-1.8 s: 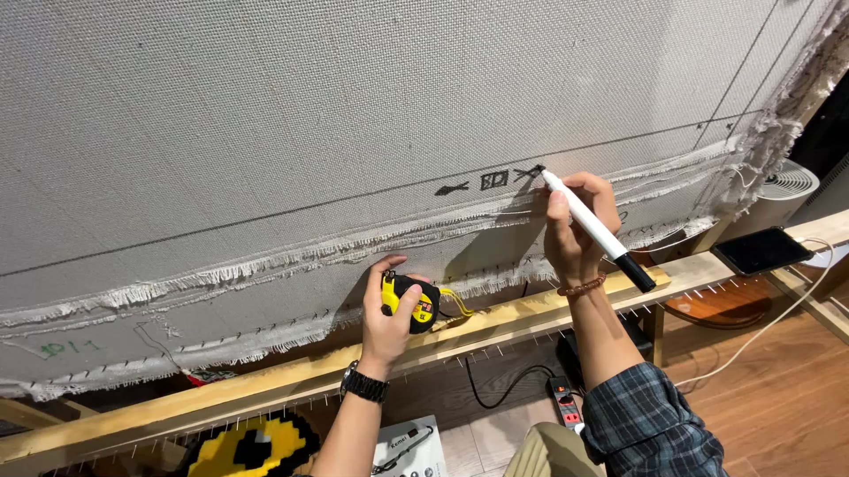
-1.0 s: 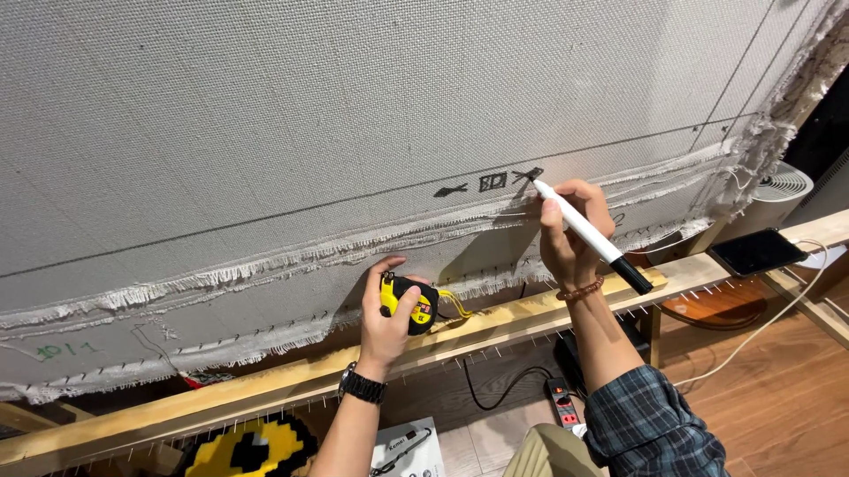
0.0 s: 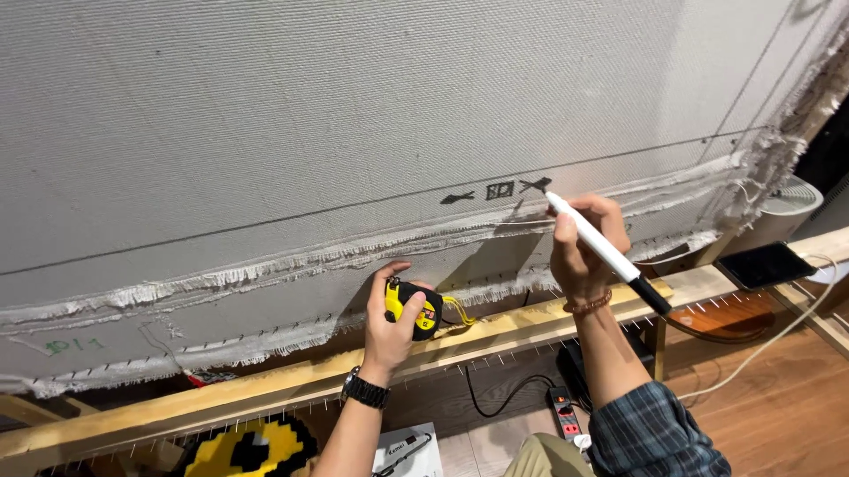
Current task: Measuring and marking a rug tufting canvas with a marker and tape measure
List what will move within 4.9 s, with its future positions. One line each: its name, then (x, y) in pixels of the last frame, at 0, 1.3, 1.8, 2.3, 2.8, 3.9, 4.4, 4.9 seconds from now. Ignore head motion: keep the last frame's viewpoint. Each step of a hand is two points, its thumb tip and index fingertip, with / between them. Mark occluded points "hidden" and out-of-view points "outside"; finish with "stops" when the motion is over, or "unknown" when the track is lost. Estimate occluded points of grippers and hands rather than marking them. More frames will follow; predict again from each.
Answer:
white marker with black cap: (606, 252) (346, 290) (354, 283) (354, 284) (351, 283) (352, 278) (361, 285) (361, 285)
yellow and black tape measure: (414, 307) (268, 319) (275, 319) stops
left hand: (422, 296)/(410, 267) (265, 301)/(260, 271) stops
right hand: (559, 209)/(565, 203) (296, 262)/(295, 254) (307, 254)/(311, 245) (306, 255)/(308, 246) (303, 254)/(306, 244) (303, 250)/(305, 240) (308, 257)/(312, 250) (310, 255)/(314, 247)

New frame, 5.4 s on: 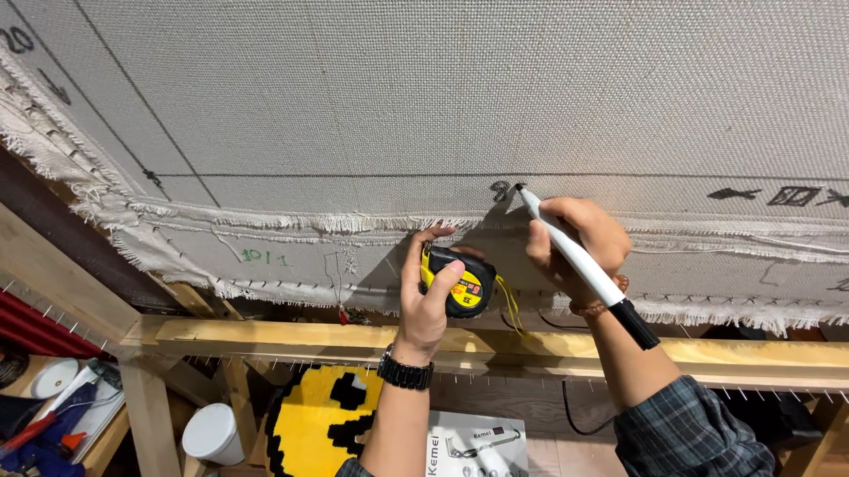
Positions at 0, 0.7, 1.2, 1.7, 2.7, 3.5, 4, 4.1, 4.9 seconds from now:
white marker with black cap: (585, 266) (588, 268) (586, 267) (603, 278) (658, 279) (535, 268) (510, 267) (507, 264) (574, 297)
left hand: (457, 263)/(451, 233) (458, 262)/(450, 232) (457, 262)/(450, 230) (458, 262)/(450, 230) (458, 266)/(449, 231) (461, 266)/(453, 234) (450, 266)/(445, 240) (447, 264)/(441, 241) (439, 266)/(453, 256)
right hand: (536, 216)/(545, 211) (537, 219)/(545, 208) (531, 219)/(537, 211) (542, 231)/(552, 221) (602, 228)/(617, 220) (481, 228)/(486, 211) (460, 232)/(465, 219) (458, 226)/(459, 214) (523, 257)/(528, 240)

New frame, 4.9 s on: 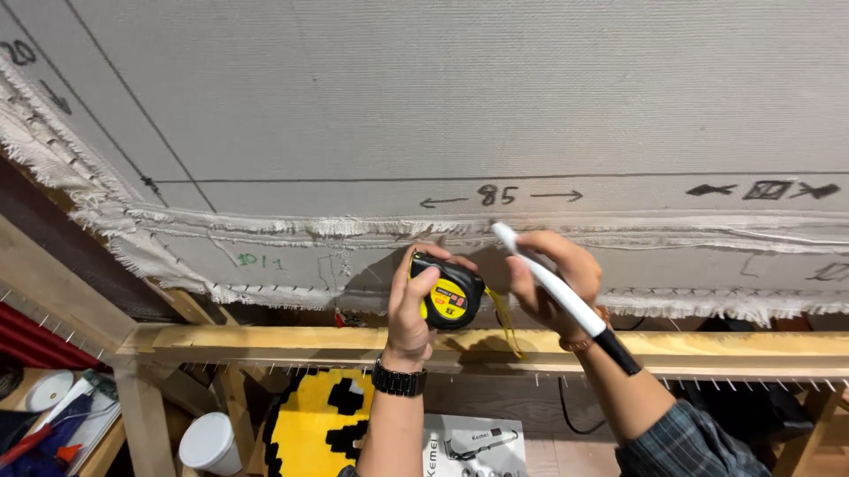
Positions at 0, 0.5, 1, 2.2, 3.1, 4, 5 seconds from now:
white marker with black cap: (564, 295) (686, 333) (677, 344) outside outside outside outside
yellow and black tape measure: (447, 293) (496, 299) (566, 311) (652, 289) (664, 286) stops
left hand: (432, 268)/(446, 258) (453, 276)/(490, 266) (544, 284)/(559, 273) (669, 256)/(661, 248) (686, 258)/(663, 248) (685, 254)/(660, 244) (688, 255)/(666, 249)
right hand: (514, 258)/(518, 241) (651, 287)/(662, 277) (620, 313)/(639, 288) outside outside outside outside

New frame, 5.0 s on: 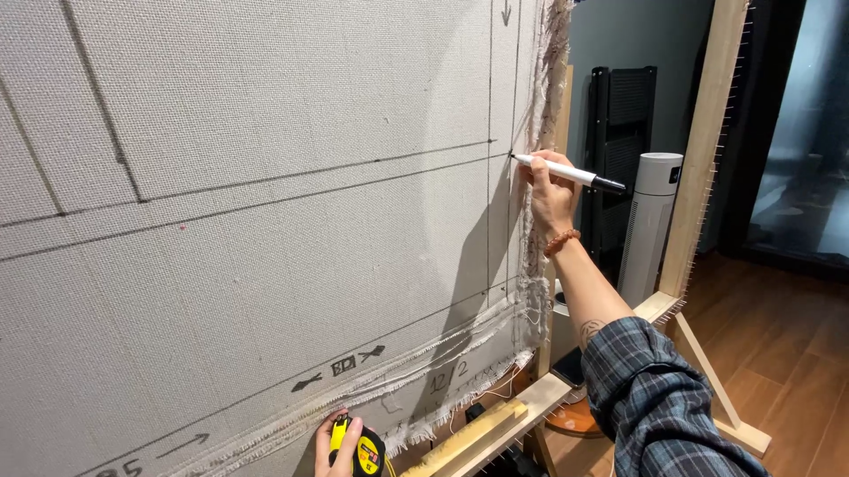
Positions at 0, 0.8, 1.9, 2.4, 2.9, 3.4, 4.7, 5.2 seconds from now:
white marker with black cap: (568, 172) (569, 172) (559, 300) (557, 299) (557, 298) (555, 299) (520, 295) (424, 322)
yellow and black tape measure: (357, 447) (359, 450) (360, 452) (359, 454) (358, 455) (356, 456) (356, 463) outside
left hand: (358, 416)/(350, 414) (358, 418)/(348, 412) (363, 424)/(348, 415) (361, 426)/(347, 414) (360, 426)/(347, 414) (358, 427)/(344, 417) (361, 429)/(361, 421) (240, 458)/(266, 450)
right hand: (535, 156)/(533, 157) (536, 157)/(534, 156) (528, 284)/(524, 282) (525, 284)/(523, 285) (526, 282)/(523, 281) (525, 284)/(522, 282) (499, 282)/(488, 293) (399, 325)/(387, 328)

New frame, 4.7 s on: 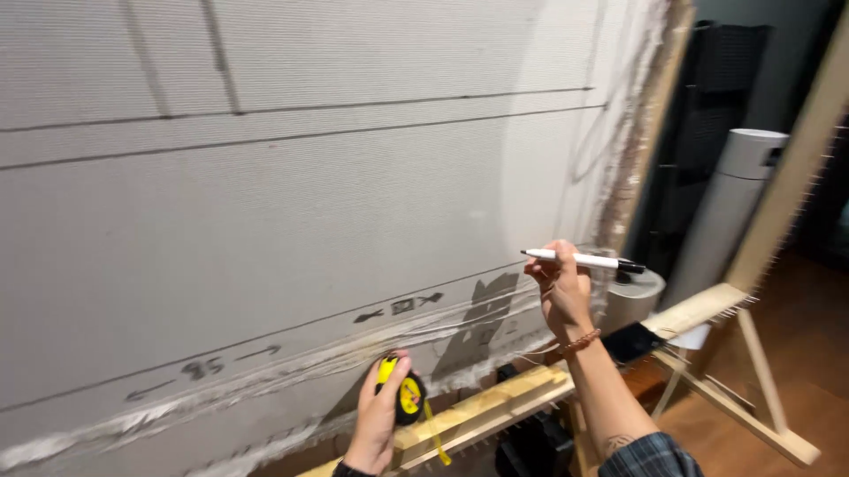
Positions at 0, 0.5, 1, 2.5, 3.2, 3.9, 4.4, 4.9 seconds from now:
white marker with black cap: (582, 260) (479, 272) (468, 284) (405, 422) (356, 446) (363, 465) outside outside
yellow and black tape measure: (401, 391) (317, 398) (308, 399) (309, 415) (309, 425) (310, 447) (310, 469) outside
left hand: (408, 362)/(407, 355) (303, 367)/(324, 365) (290, 364)/(317, 365) (293, 390)/(322, 395) (310, 407)/(315, 390) (299, 419)/(309, 404) (287, 444)/(304, 439) outside/(306, 452)
right hand: (561, 243)/(548, 253) (455, 272)/(441, 274) (453, 281)/(439, 280) (375, 379)/(379, 363) (307, 426)/(332, 397) (327, 452)/(351, 424) outside/(337, 450) outside/(330, 467)

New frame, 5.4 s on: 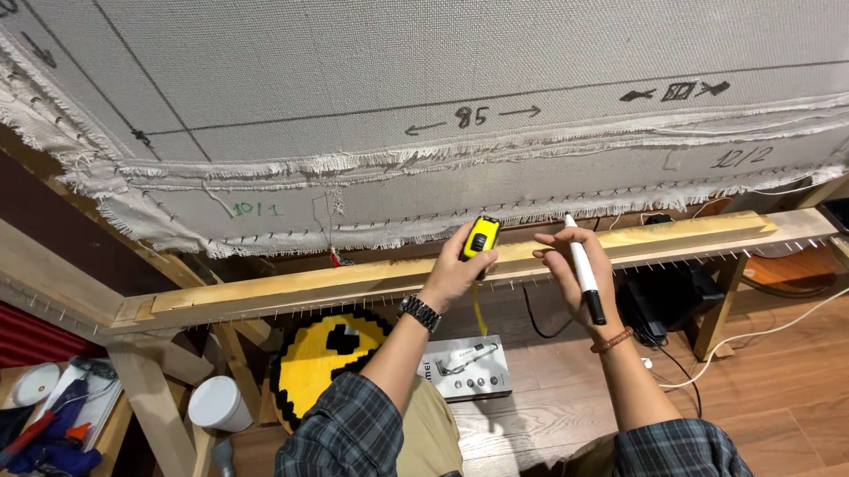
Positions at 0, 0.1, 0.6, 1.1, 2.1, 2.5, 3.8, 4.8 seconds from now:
white marker with black cap: (585, 269) (586, 269) (566, 272) (511, 290) (432, 338) (447, 328) (446, 360) (478, 309)
yellow and black tape measure: (480, 242) (474, 242) (464, 255) (369, 292) (272, 343) (310, 329) (388, 367) hidden
left hand: (501, 257)/(487, 226) (490, 256)/(481, 227) (473, 243)/(478, 237) (366, 288)/(372, 276) (278, 348)/(282, 337) (316, 334)/(311, 326) (394, 381)/(383, 350) (404, 287)/(396, 267)
right hand: (547, 252)/(556, 237) (556, 251)/(553, 237) (543, 248)/(539, 243) (480, 280)/(480, 274) (405, 342)/(404, 330) (419, 329)/(419, 316) (423, 362)/(420, 350) (452, 303)/(455, 284)

